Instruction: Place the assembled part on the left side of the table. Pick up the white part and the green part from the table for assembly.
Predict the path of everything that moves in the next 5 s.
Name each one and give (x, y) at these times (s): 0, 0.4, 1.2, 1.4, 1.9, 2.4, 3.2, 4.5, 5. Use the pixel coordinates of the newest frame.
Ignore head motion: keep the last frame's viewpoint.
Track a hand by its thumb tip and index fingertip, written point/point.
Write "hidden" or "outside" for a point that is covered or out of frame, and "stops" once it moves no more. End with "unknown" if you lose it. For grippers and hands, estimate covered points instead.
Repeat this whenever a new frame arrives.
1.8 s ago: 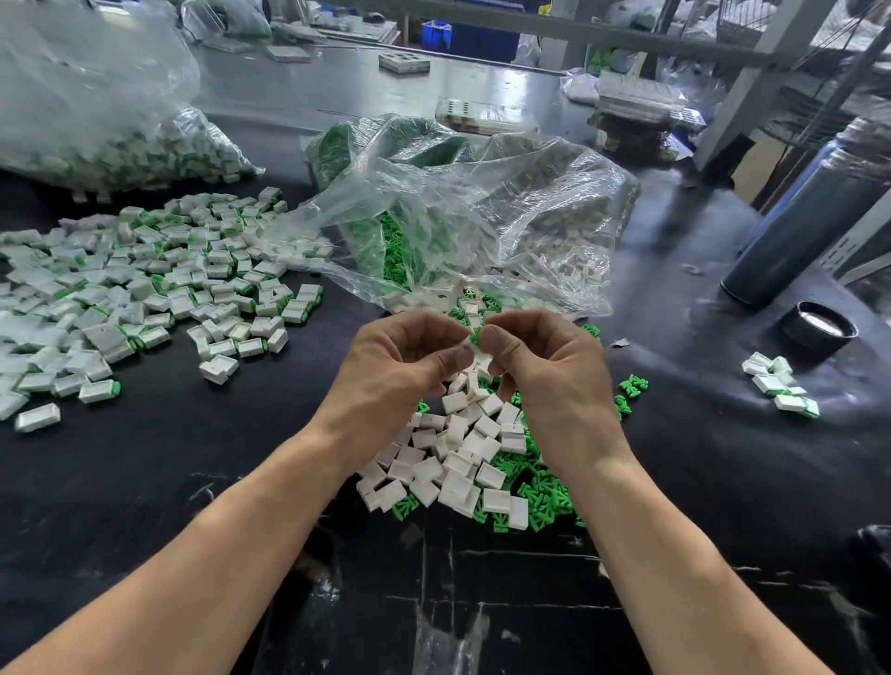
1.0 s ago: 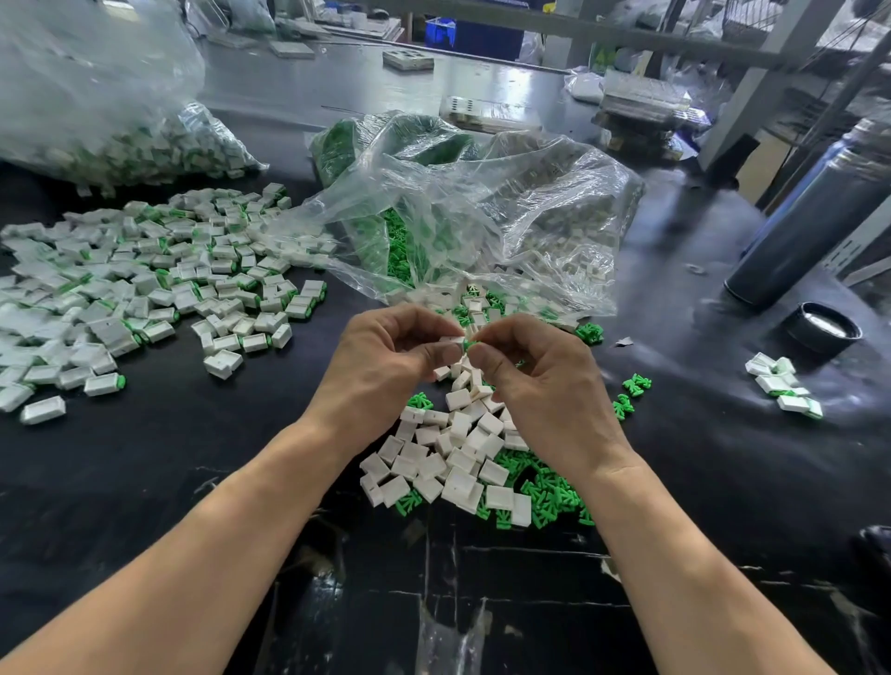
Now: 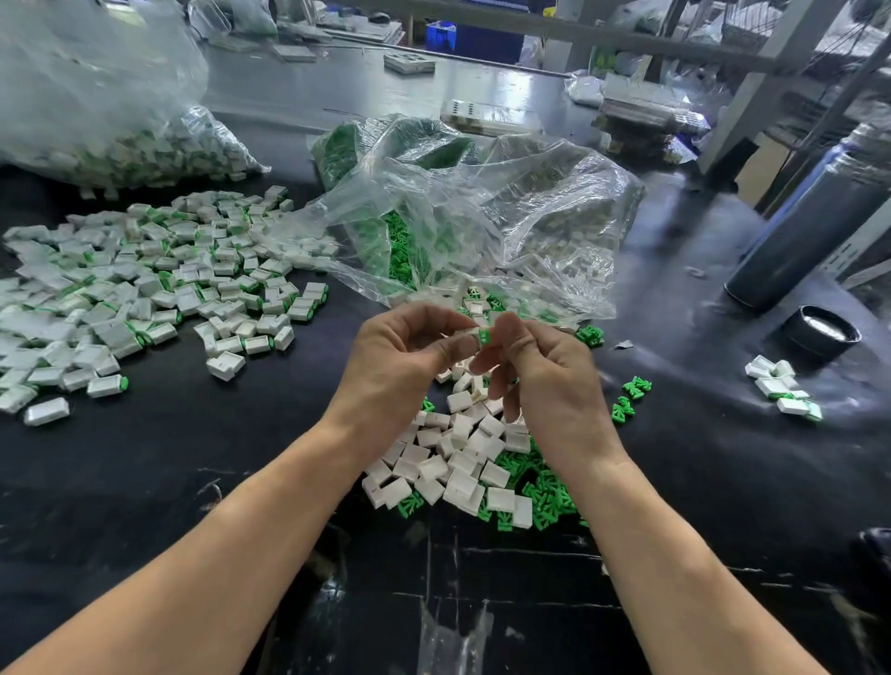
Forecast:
white and green assembled connector: (475, 337) (496, 337) (493, 338) (492, 338) (484, 328) (473, 325) (374, 330) (306, 324) (306, 324)
white plastic housing: hidden hidden hidden hidden hidden hidden (440, 371) (438, 370) (433, 335)
left hand: (475, 343)/(473, 331) (499, 345)/(497, 340) (495, 344)/(495, 344) (497, 344)/(497, 341) (487, 338)/(481, 331) (476, 339)/(473, 330) (394, 330)/(394, 329) (446, 371)/(440, 354) (439, 347)/(439, 318)
right hand: (503, 310)/(479, 356) (514, 297)/(466, 372) (517, 306)/(459, 352) (516, 308)/(458, 345) (524, 286)/(474, 347) (484, 330)/(477, 327) (549, 320)/(540, 322) (536, 354)/(539, 334) (532, 351)/(531, 344)

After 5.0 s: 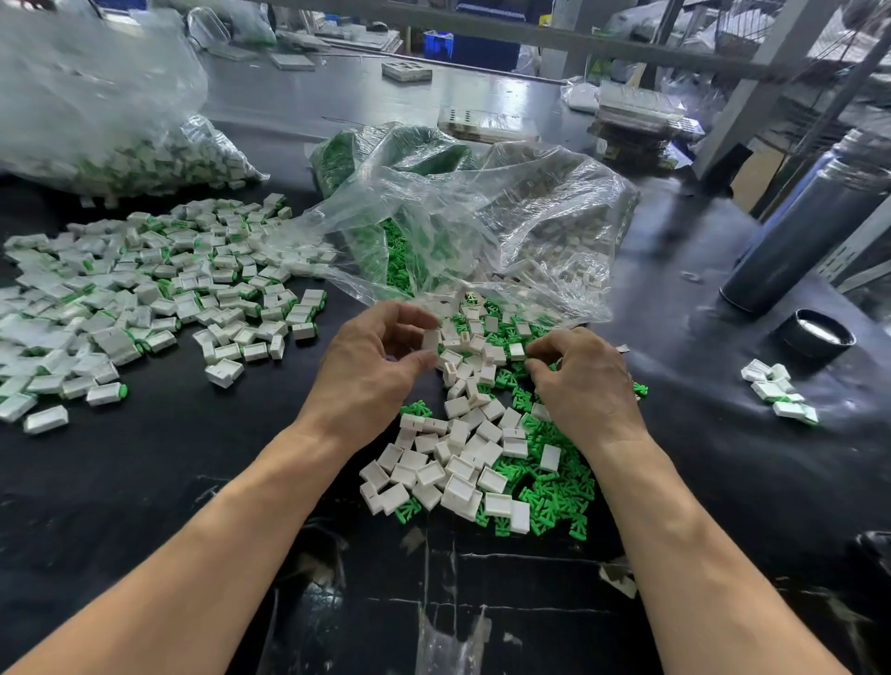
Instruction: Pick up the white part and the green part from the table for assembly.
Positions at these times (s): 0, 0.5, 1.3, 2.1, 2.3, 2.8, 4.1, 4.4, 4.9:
white plastic housing: (430, 341) (437, 329) (456, 347) (456, 344) (457, 349) (456, 356) (485, 346) (486, 348) (478, 338)
green plastic insert: hidden (507, 329) (465, 344) (465, 343) (466, 348) (463, 354) hidden hidden (486, 337)
left hand: (436, 353)/(436, 324) (444, 337)/(438, 329) (461, 355)/(463, 340) (461, 355)/(456, 347) (456, 361)/(454, 351) (454, 367)/(455, 356) (487, 355)/(487, 355) (489, 354)/(487, 357) (478, 346)/(475, 342)
right hand: (529, 357)/(527, 349) (517, 336)/(506, 321) (470, 349)/(466, 338) (471, 344)/(470, 347) (468, 350)/(465, 353) (466, 359)/(462, 358) (514, 319)/(457, 374) (516, 321)/(470, 377) (520, 305)/(468, 363)

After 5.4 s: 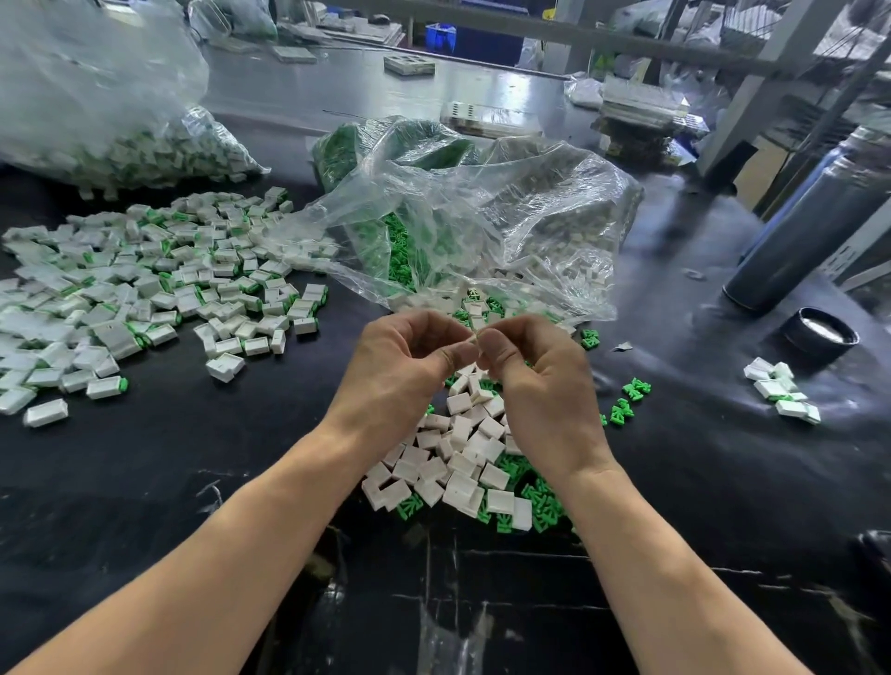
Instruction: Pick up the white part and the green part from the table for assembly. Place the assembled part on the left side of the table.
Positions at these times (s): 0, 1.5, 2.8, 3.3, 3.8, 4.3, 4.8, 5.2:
white plastic housing: hidden (429, 362) (458, 340) (453, 337) (456, 344) (456, 352) (457, 359) (461, 350)
green plastic insert: hidden hidden (472, 336) (469, 334) (468, 344) stops
left hand: (474, 348)/(472, 343) (433, 360)/(436, 353) (465, 349)/(464, 342) (460, 348)/(460, 338) (459, 357)/(464, 340) (450, 366)/(458, 355) (448, 369)/(463, 357) (451, 363)/(465, 351)
right hand: (483, 332)/(479, 337) (499, 362)/(506, 355) (475, 343)/(473, 325) (474, 344)/(472, 321) (474, 350)/(472, 343) (474, 358)/(469, 350) (473, 363)/(470, 358) (482, 354)/(473, 351)

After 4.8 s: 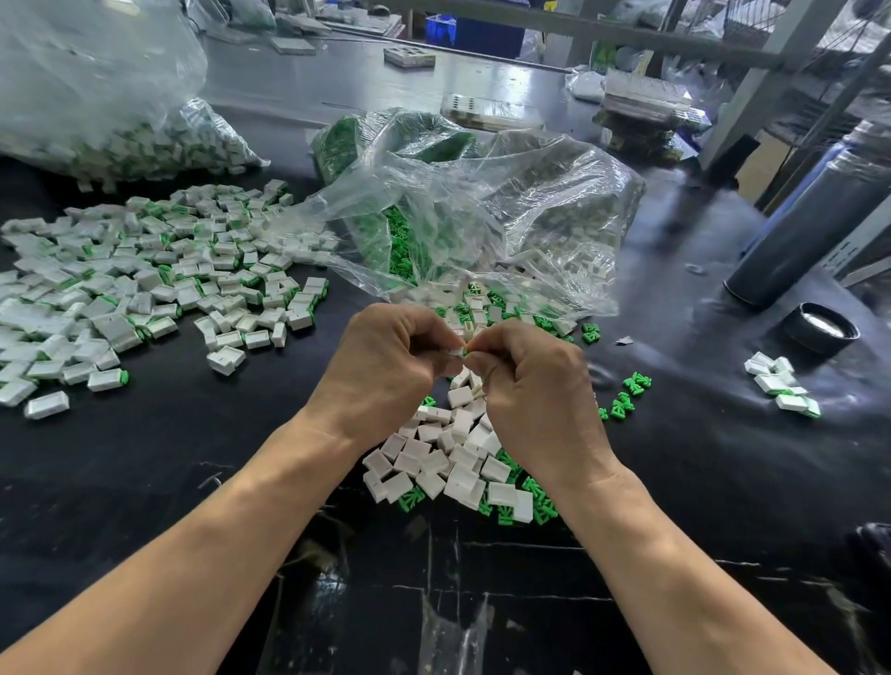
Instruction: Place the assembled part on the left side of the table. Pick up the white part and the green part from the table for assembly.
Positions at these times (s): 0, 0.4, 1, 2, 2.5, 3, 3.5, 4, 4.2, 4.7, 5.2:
white plastic housing: (458, 352) (461, 343) (461, 348) (483, 330) (498, 334) (497, 332) (498, 329) (493, 330) (492, 332) (474, 320) (469, 329)
green plastic insert: (467, 343) (469, 342) hidden (495, 329) (506, 333) (505, 329) (506, 328) (496, 324) (492, 322) (483, 318) hidden
left hand: (449, 362)/(464, 351) (452, 356)/(466, 344) (447, 359)/(468, 351) (485, 340)/(483, 334) (497, 344)/(501, 342) (498, 341)/(505, 341) (497, 340)/(501, 340) (495, 339)/(499, 340) (496, 337)/(499, 340) (477, 331)/(475, 324) (471, 339)/(470, 332)
right hand: (474, 356)/(471, 351) (483, 347)/(475, 344) (478, 353)/(469, 347) (518, 287)/(455, 377) (517, 296)/(487, 372) (520, 310)/(465, 330) (518, 301)/(467, 361) (521, 306)/(472, 359) (518, 305)/(460, 356) (509, 294)/(488, 330) (478, 323)/(476, 328)

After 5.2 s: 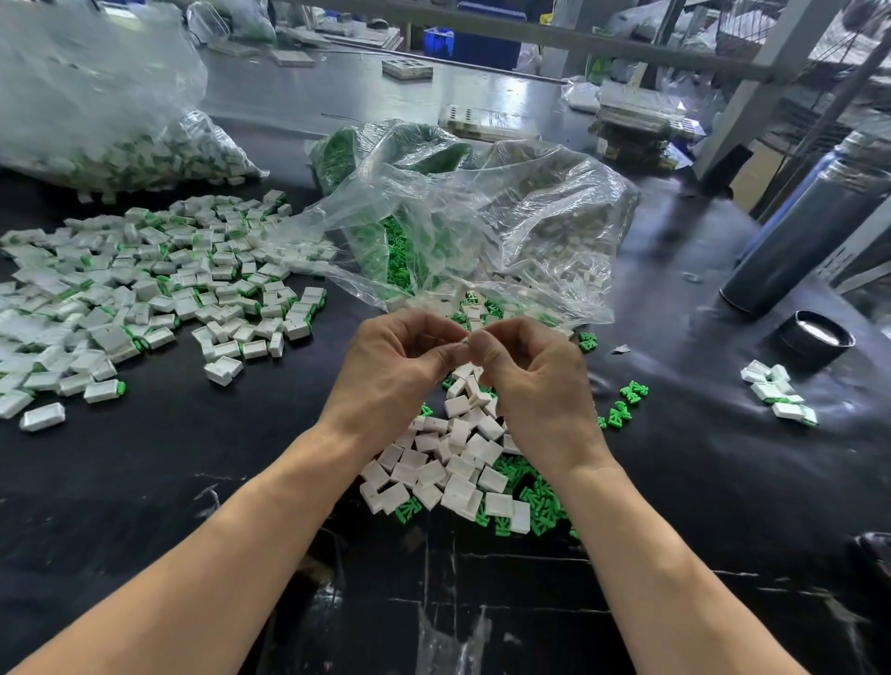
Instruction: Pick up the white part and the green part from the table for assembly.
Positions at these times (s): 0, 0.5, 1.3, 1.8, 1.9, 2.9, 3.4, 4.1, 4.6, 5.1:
white plastic housing: (465, 340) (419, 336) (343, 336) (300, 336) stops
white plastic housing: hidden hidden hidden hidden (440, 359) (440, 327) (438, 322) (451, 326) (458, 335) (454, 346)
left hand: (467, 349)/(466, 342) (425, 342)/(428, 336) (307, 324)/(306, 319) (443, 370)/(467, 342) (446, 369)/(460, 351) (454, 337)/(462, 311) (450, 327)/(437, 326) (450, 331)/(457, 328) (467, 350)/(462, 342) (459, 355)/(462, 351)
right hand: (474, 333)/(473, 337) (507, 325)/(502, 335) (527, 360)/(539, 369) (523, 366)/(536, 368) (522, 360)/(534, 364) (497, 334)/(493, 331) (466, 343)/(467, 329) (474, 334)/(477, 330) (480, 342)/(478, 339) (473, 354)/(473, 354)

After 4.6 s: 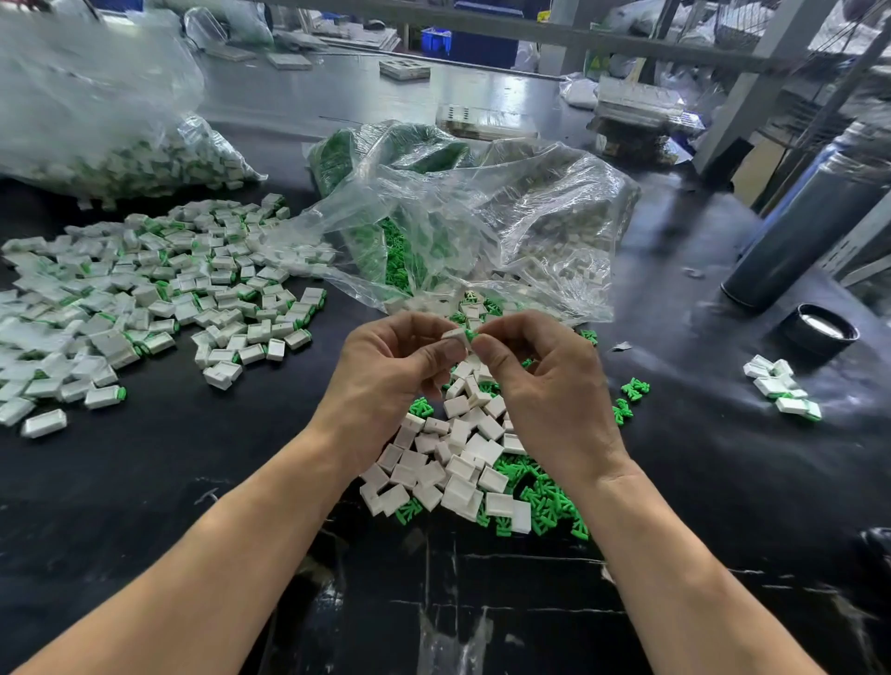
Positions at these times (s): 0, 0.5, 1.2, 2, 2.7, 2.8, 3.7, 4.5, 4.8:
white plastic housing: (455, 335) (452, 346) (456, 357) (455, 338) (454, 351) (454, 352) (452, 343) (494, 342) (495, 340)
green plastic insert: (469, 334) (466, 346) (463, 357) (463, 338) hidden hidden (466, 344) (503, 340) (502, 339)
left hand: (465, 350)/(459, 342) (457, 355)/(459, 351) (452, 367)/(461, 362) (457, 348)/(456, 340) (449, 363)/(458, 357) (447, 365)/(456, 358) (451, 352)/(458, 347) (496, 353)/(499, 347) (495, 351)/(500, 345)
right hand: (477, 342)/(476, 339) (471, 353)/(471, 353) (466, 361)/(468, 362) (469, 342)/(468, 344) (469, 358)/(466, 365) (470, 360)/(468, 368) (488, 326)/(471, 346) (516, 307)/(452, 343) (514, 310)/(461, 358)

